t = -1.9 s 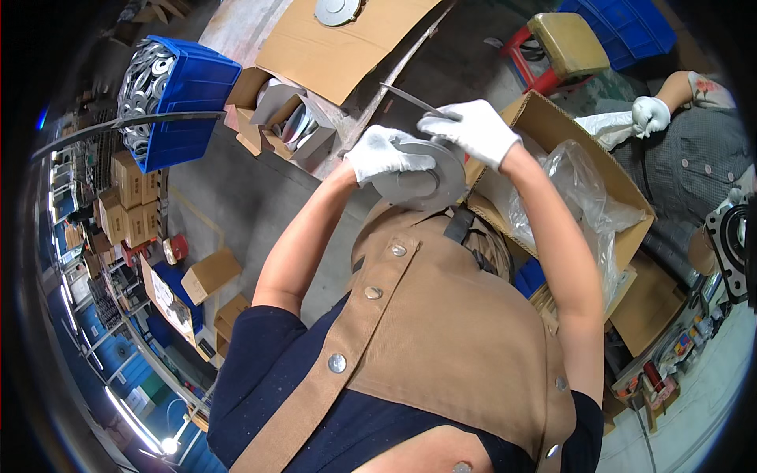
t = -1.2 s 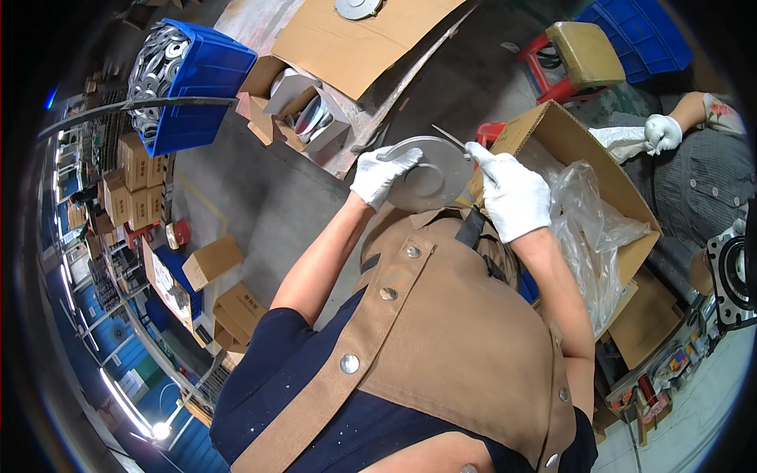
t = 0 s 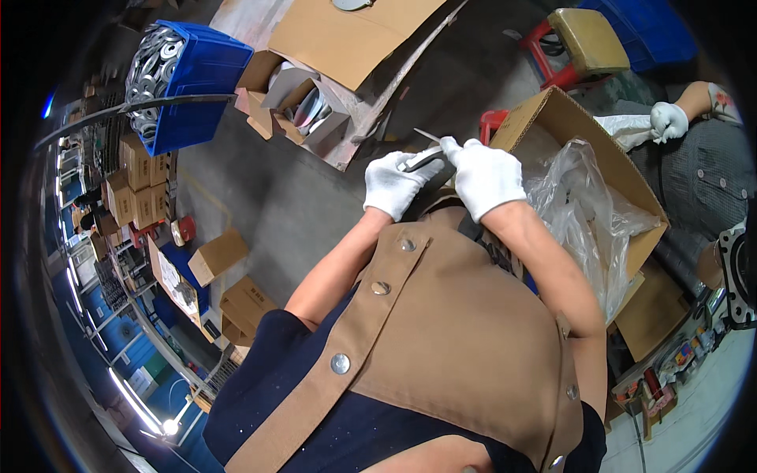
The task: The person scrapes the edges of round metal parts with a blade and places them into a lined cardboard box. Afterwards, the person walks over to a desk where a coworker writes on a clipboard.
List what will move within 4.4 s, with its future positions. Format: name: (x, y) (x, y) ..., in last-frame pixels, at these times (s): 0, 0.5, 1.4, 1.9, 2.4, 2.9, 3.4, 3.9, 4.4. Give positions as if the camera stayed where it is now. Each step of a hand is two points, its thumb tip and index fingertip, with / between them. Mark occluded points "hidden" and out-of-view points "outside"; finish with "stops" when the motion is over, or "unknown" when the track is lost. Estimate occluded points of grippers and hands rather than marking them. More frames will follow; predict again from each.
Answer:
round gray metal cover plate: (431, 173) (428, 174) (435, 146) (437, 156) (458, 188) (444, 122) (448, 127) (463, 155) (452, 167)
flat metal file blade: (431, 137) (433, 146) (464, 99) (518, 84) (451, 81) (513, 81) (515, 84) (465, 98) (464, 115)
left hand: (440, 165)/(424, 159) (436, 166)/(421, 160) (426, 150)/(415, 139) (403, 142)/(398, 132) (411, 132)/(436, 131) (410, 86)/(446, 87) (428, 119)/(453, 122) (444, 150)/(412, 85) (460, 161)/(441, 152)
right hand: (469, 166)/(451, 142) (475, 175)/(455, 153) (517, 151)/(498, 114) (524, 122)/(531, 98) (454, 143)/(456, 142) (509, 117)/(498, 130) (505, 114)/(496, 121) (471, 154)/(470, 134) (497, 146)/(492, 120)

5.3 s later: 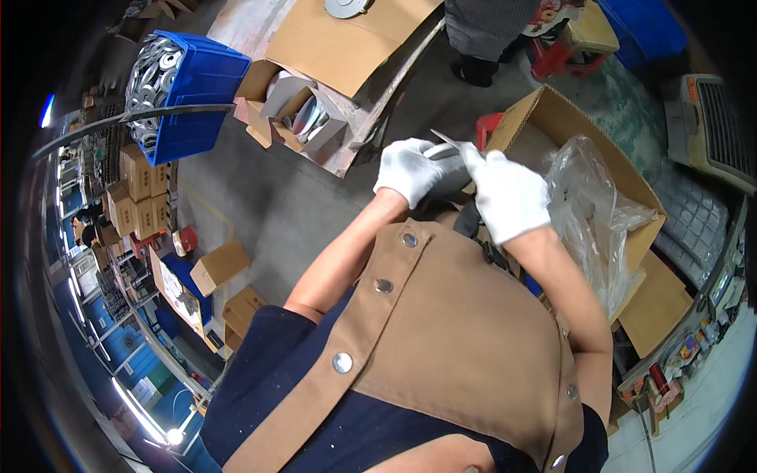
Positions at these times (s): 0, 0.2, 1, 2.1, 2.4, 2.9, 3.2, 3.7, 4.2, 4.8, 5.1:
round gray metal cover plate: (447, 173) (447, 170) (435, 118) (432, 124) (428, 117) (449, 122) (466, 117) (501, 134) (525, 115) (452, 130) (448, 140)
flat metal file blade: (448, 141) (442, 147) (506, 100) (506, 88) (514, 81) (517, 86) (521, 96) (553, 122) (556, 139) (489, 114) (450, 136)
left hand: (462, 159)/(445, 156) (455, 160)/(441, 154) (432, 122)/(416, 109) (404, 91)/(398, 88) (388, 75)/(417, 76) (408, 95)/(441, 97) (413, 92)/(441, 100) (462, 94)/(479, 112) (538, 143)/(518, 112) (452, 129)/(439, 123) (454, 147)/(440, 142)
right hand: (490, 177)/(472, 148) (484, 185)/(467, 153) (523, 128)/(525, 110) (503, 122)/(495, 122) (512, 122)/(498, 116) (503, 123)/(496, 114) (510, 122)/(512, 115) (548, 146)/(543, 142) (533, 152)/(534, 153) (513, 158)/(507, 125) (491, 180)/(475, 146)

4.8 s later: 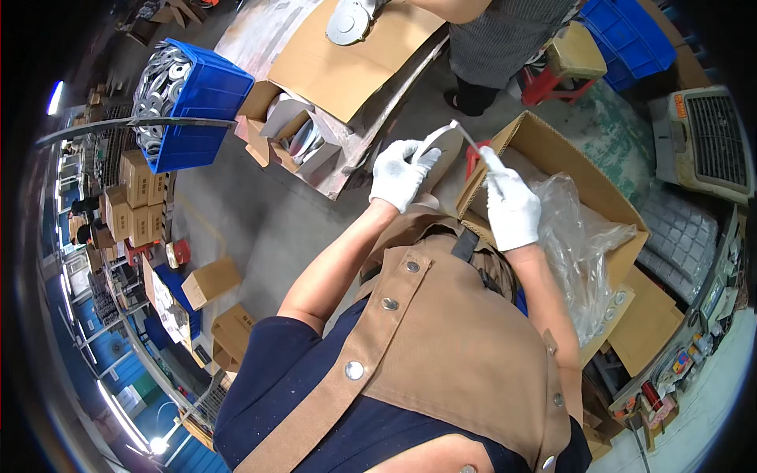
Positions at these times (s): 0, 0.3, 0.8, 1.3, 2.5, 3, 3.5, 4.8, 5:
round gray metal cover plate: (436, 156) (432, 165) (426, 168) (420, 157) (586, 277) (604, 254) (563, 242) stops
flat metal file blade: (470, 141) (432, 161) (432, 144) (466, 117) hidden (641, 284) (626, 300) (655, 277) (655, 275)
left hand: (436, 154)/(425, 149) (437, 172)/(424, 167) (435, 175)/(423, 168) (418, 168)/(409, 159) (583, 222)/(577, 231) (605, 226)/(594, 231) (565, 231)/(558, 225) (563, 217)/(562, 213) (549, 222)/(547, 216)
right hand: (491, 181)/(486, 150) (470, 202)/(456, 170) (464, 179)/(455, 157) (481, 143)/(484, 127) (607, 272)/(622, 268) (623, 290)/(626, 287) (619, 293)/(620, 292) (632, 281)/(634, 278) (631, 280)/(634, 277)

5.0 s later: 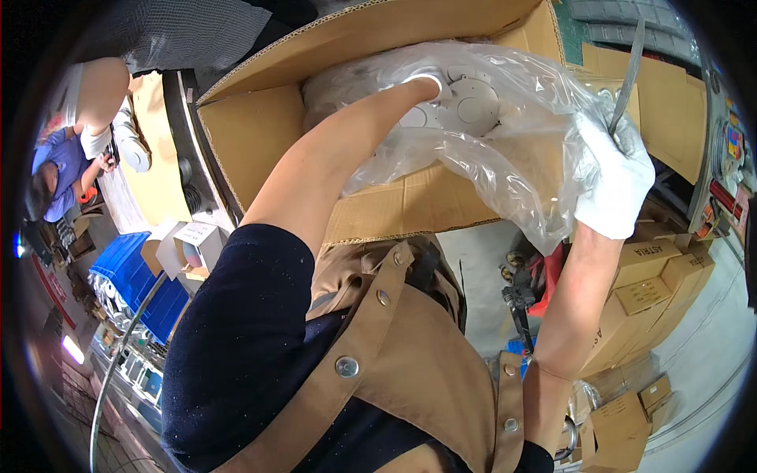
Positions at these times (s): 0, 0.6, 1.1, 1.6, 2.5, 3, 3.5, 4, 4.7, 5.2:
flat metal file blade: (628, 76) (624, 84) (622, 84) (615, 90) (621, 95) (617, 113) (622, 122) (629, 114) (647, 97) (311, 156)
clear plastic liner bag: (473, 132) (483, 128) (484, 131) (490, 131) (424, 131) (442, 134) (463, 139) (458, 134) (415, 94) (377, 144)
left hand: (447, 96)/(442, 91) (449, 96)/(455, 85) (460, 88)/(464, 79) (471, 80)/(475, 71) (288, 141)/(299, 120) (391, 188)/(386, 183) (430, 108)/(426, 106) (429, 98)/(431, 96) (270, 102)/(231, 56) (216, 229)/(181, 208)
right hand: (584, 117)/(589, 104) (578, 132)/(585, 112) (576, 124)/(587, 109) (574, 131)/(582, 119) (582, 130)/(589, 119) (579, 150)/(590, 137) (584, 158)/(594, 144) (590, 147)/(600, 135) (619, 123)/(623, 112) (324, 183)/(326, 160)

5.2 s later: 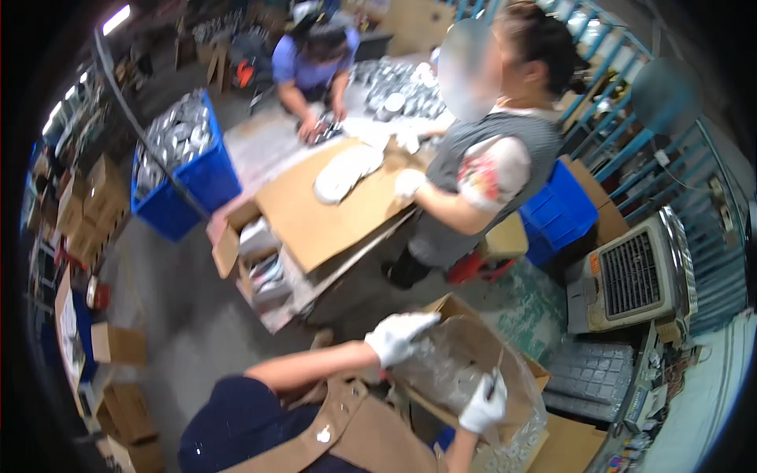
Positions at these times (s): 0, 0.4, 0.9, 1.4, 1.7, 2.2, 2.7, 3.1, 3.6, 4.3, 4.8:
round gray metal cover plate: (335, 183) (335, 183) (335, 183) (349, 181) (339, 179) (331, 184) (324, 200) (309, 232) (312, 235) (309, 235) (315, 242)
flat metal file blade: (496, 370) (349, 298) (334, 276) (355, 286) (352, 278) (346, 265) (381, 220) (355, 227) (360, 229) (340, 222) (350, 211)
clear plastic liner bag: (464, 378) (480, 379) stops
left hand: (426, 341)/(438, 319) (332, 303)/(341, 294) (311, 256)/(316, 249) (340, 193)/(329, 177) (346, 181)/(328, 162) (334, 181)/(323, 177) (311, 199)/(313, 201) (292, 227)/(298, 230) (294, 231)/(301, 230) (296, 243)/(304, 239) (298, 244)/(307, 248)
right hand: (490, 379)/(498, 375) (358, 313)/(360, 303) (346, 287)/(348, 286) (364, 299)/(365, 296) (359, 298)/(359, 294) (359, 278)/(360, 273) (366, 236)/(363, 237) (337, 244)/(336, 244) (336, 252)/(339, 247) (323, 245)/(331, 240) (337, 231)/(335, 236)

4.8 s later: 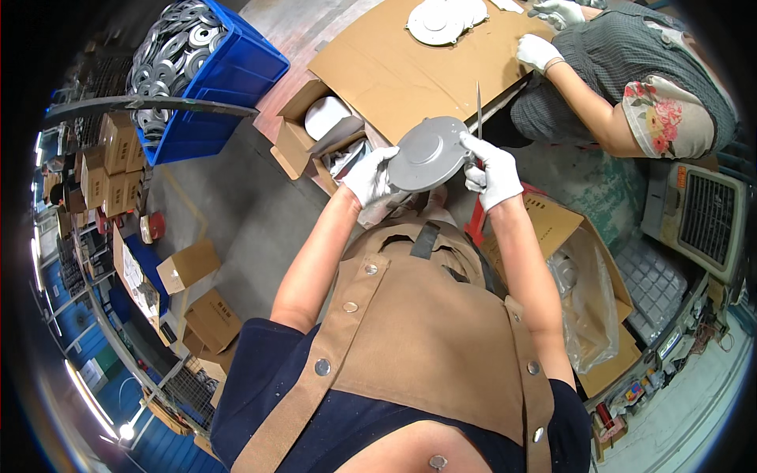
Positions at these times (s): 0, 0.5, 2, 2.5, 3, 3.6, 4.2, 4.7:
round gray metal cover plate: (428, 154) (428, 154) (424, 159) (431, 174) (427, 164) (432, 156) (432, 154) (439, 157)
flat metal file blade: (479, 111) (477, 124) (471, 130) (468, 132) (437, 157) (422, 153) (437, 130) (452, 130)
left hand: (396, 149)/(408, 150) (389, 146)/(401, 148) (396, 153)/(410, 155) (432, 176)/(432, 148) (421, 166)/(427, 151) (425, 158)/(424, 155) (432, 154)/(430, 143) (428, 160)/(434, 146)
right hand: (463, 142)/(457, 144) (473, 137)/(471, 146) (453, 152)/(451, 155) (455, 154)/(449, 160) (464, 185)/(460, 163) (456, 190)/(443, 166) (461, 164)/(448, 143) (465, 146)/(457, 132)

